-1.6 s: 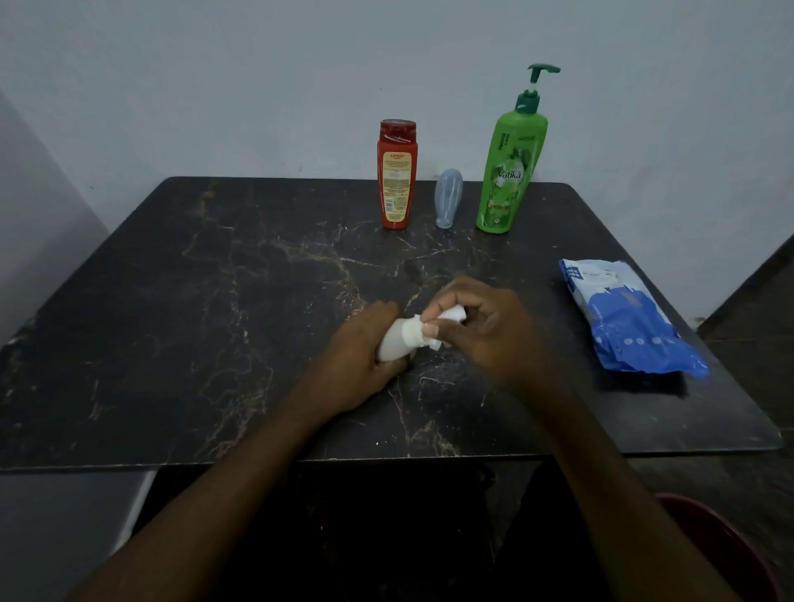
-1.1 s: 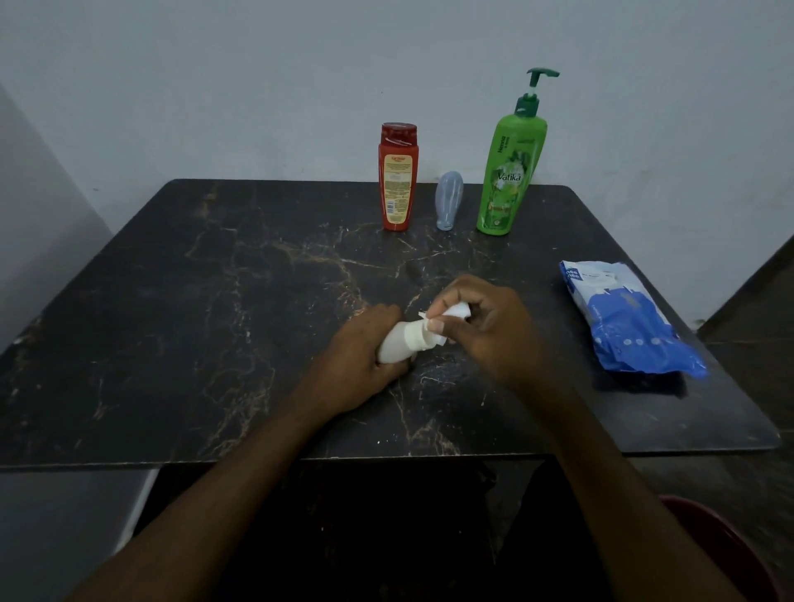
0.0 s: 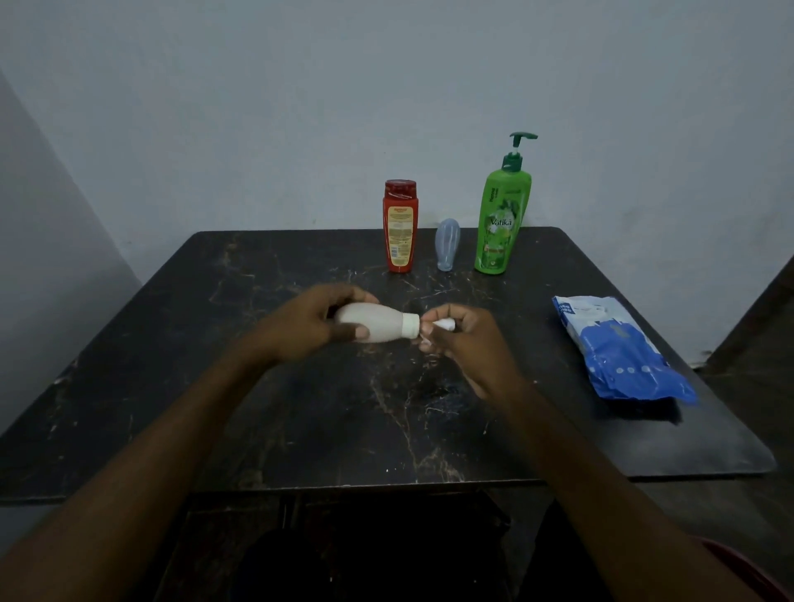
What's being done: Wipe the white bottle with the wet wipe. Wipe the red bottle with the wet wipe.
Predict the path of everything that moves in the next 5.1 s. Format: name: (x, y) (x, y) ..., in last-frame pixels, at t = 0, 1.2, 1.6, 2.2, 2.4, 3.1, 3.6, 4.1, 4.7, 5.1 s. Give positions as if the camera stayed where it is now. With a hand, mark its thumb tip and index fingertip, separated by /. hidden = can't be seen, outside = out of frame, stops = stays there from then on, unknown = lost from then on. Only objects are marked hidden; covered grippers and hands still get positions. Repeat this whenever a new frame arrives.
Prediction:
white bottle: (376, 323) (346, 247) stops
red bottle: (399, 226) (399, 226) (399, 226) (399, 226) (402, 225) (397, 267) (428, 364) (433, 371) stops
crumpled white wet wipe: (443, 325) (410, 280) (412, 281) (413, 279) (414, 279) (455, 291) (502, 364) (495, 369) (408, 401) (497, 368)
left hand: (363, 330)/(374, 303) (336, 242)/(345, 228) (342, 244)/(351, 227) (390, 211)/(379, 170) (407, 204)/(414, 170) (362, 238)/(357, 240) (382, 356)/(382, 347) (405, 404)/(391, 349) (403, 407)/(392, 355) (405, 409)/(392, 358)
right hand: (425, 329)/(422, 324) (411, 279)/(407, 273) (412, 279)/(407, 272) (414, 278)/(409, 270) (415, 278)/(411, 270) (453, 291)/(453, 279) (509, 365)/(511, 355) (500, 367)/(504, 358) (413, 398)/(408, 388) (504, 362)/(504, 360)

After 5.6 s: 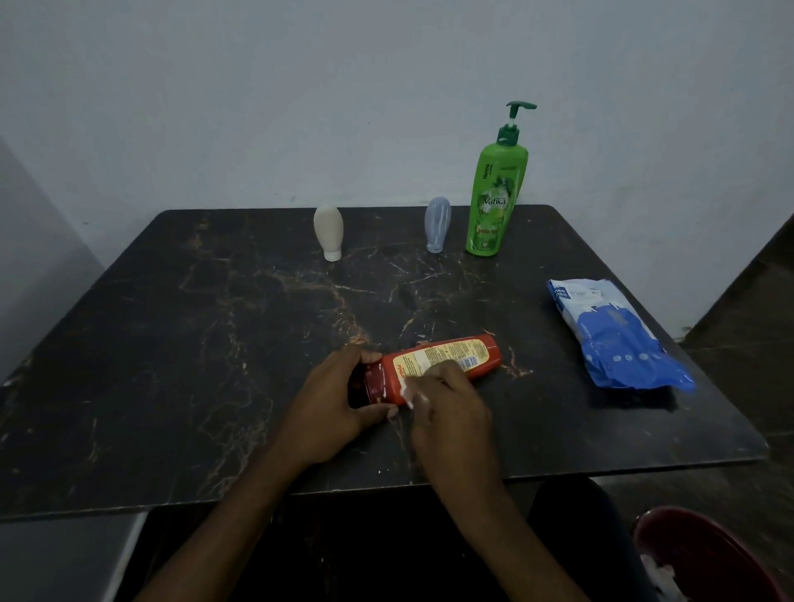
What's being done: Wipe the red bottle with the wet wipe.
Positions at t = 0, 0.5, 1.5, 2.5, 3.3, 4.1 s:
crumpled white wet wipe: (408, 393) (483, 367) (403, 389) (466, 370) (396, 372) (500, 346)
right hand: (412, 396)/(404, 384) (485, 362)/(490, 354) (406, 379)/(402, 366) (467, 363)/(464, 354) (397, 378)/(392, 354) (495, 349)/(498, 332)

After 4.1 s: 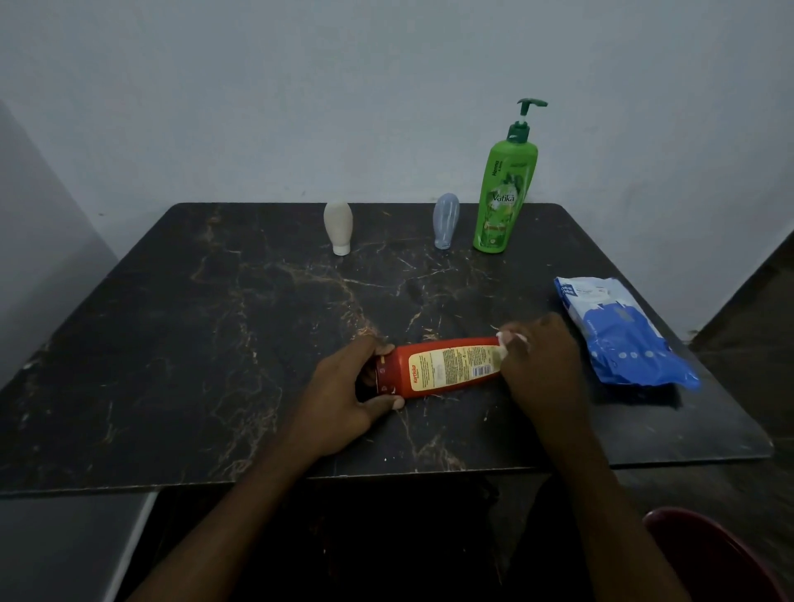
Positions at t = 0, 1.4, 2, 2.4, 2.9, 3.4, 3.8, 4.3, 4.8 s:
red bottle: (437, 367) (435, 368) (435, 364) (435, 366) (433, 362) (454, 354) (434, 363) (436, 358) (433, 367)
crumpled white wet wipe: (506, 341) (452, 382) (414, 392) (498, 364) (484, 358) (395, 375) (507, 345) (415, 370) (461, 363)
left hand: (403, 401)/(391, 347) (403, 400)/(393, 343) (406, 400)/(392, 343) (404, 399)/(392, 347) (389, 393)/(391, 366) stops
right hand: (502, 344)/(504, 327) (456, 375)/(449, 362) (419, 401)/(412, 379) (502, 362)/(502, 352) (492, 359)/(486, 348) (404, 383)/(388, 365) (520, 341)/(513, 332) (428, 380)/(413, 361) (470, 365)/(455, 356)

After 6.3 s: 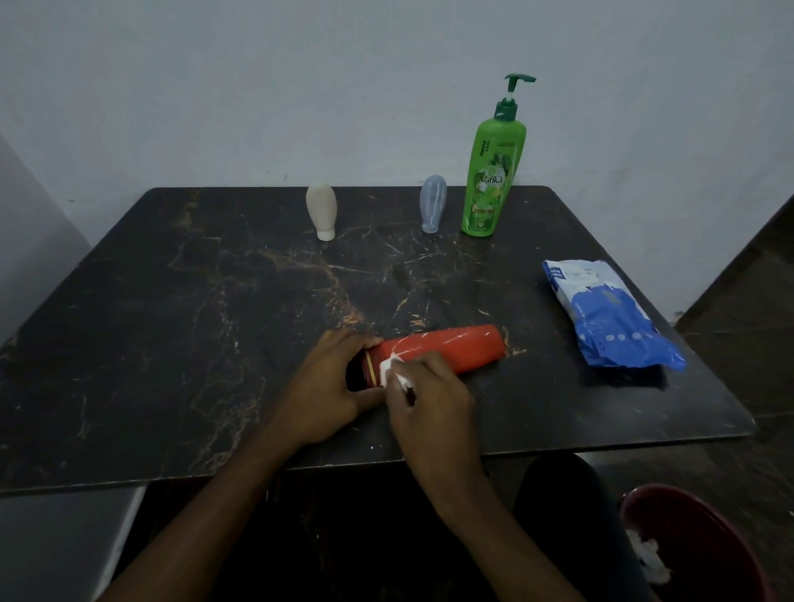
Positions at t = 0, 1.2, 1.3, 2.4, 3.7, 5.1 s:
crumpled white wet wipe: (393, 374) (485, 344) (450, 351) (392, 344) (489, 338) (396, 365)
right hand: (394, 378)/(390, 374) (492, 340)/(492, 332) (454, 349)/(451, 336) (397, 340)/(389, 326) (500, 335)/(498, 317) (408, 371)/(388, 346)

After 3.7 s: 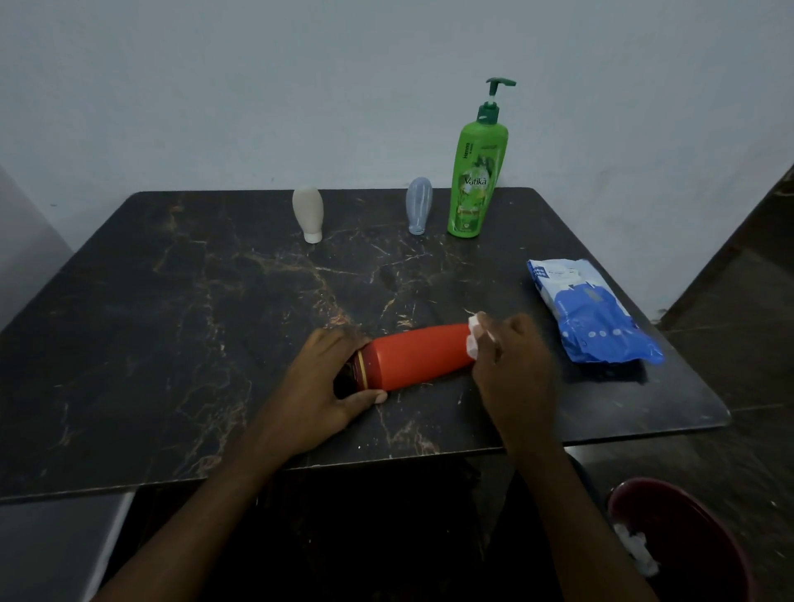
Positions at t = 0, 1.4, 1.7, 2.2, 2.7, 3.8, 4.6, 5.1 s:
red bottle: (416, 356) (417, 354) (399, 357) (383, 362) (412, 353) (378, 323) (393, 343) (390, 352)
crumpled white wet wipe: (475, 336) (383, 364) (421, 352) (398, 358) (476, 337) (443, 348) (472, 354) (412, 323)
left hand: (385, 398)/(371, 341) (372, 385)/(368, 351) (375, 387)/(371, 349) (373, 387)/(367, 352) (376, 386)/(372, 347) (343, 311)/(335, 296) (410, 371)/(398, 311) (412, 375)/(372, 342)
right hand: (486, 333)/(484, 316) (395, 370)/(375, 346) (421, 357)/(413, 328) (395, 365)/(390, 336) (474, 331)/(473, 330) (447, 341)/(444, 326) (471, 349)/(470, 336) (405, 317)/(410, 316)

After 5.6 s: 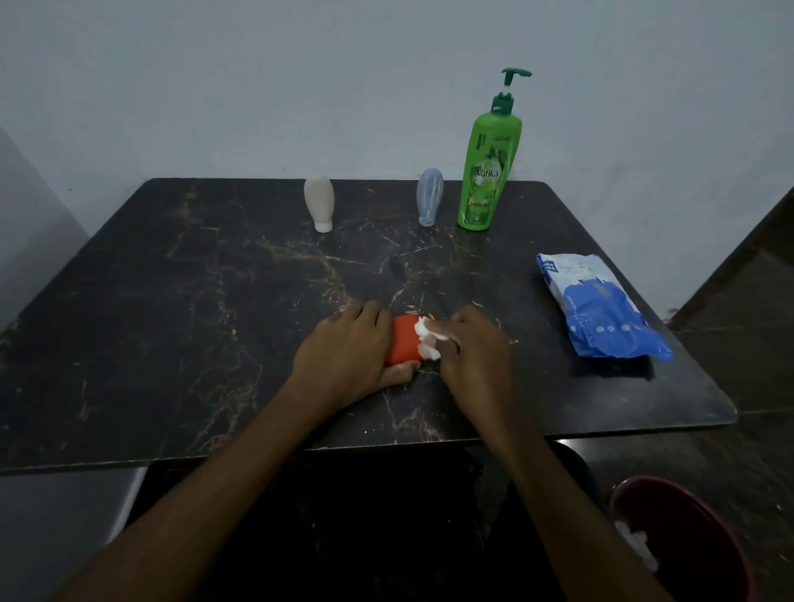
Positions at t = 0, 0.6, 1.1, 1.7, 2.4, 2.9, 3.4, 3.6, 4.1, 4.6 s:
crumpled white wet wipe: (428, 338) (442, 337) (438, 334) (439, 349) (431, 353) (454, 314) (489, 310) (452, 322) (455, 320) (451, 326)
left hand: (420, 360)/(381, 327) (417, 354)/(384, 323) (409, 346)/(393, 321) (425, 356)/(392, 305) (426, 360)/(386, 324) (418, 363)/(383, 316) (407, 359)/(378, 309) stops
right hand: (434, 334)/(425, 324) (455, 341)/(445, 317) (447, 336)/(439, 316) (445, 347)/(439, 330) (435, 358)/(434, 340) (462, 324)/(440, 317) (500, 305)/(491, 291) (457, 309)/(449, 291) (460, 306)/(454, 286) (456, 314)/(451, 292)

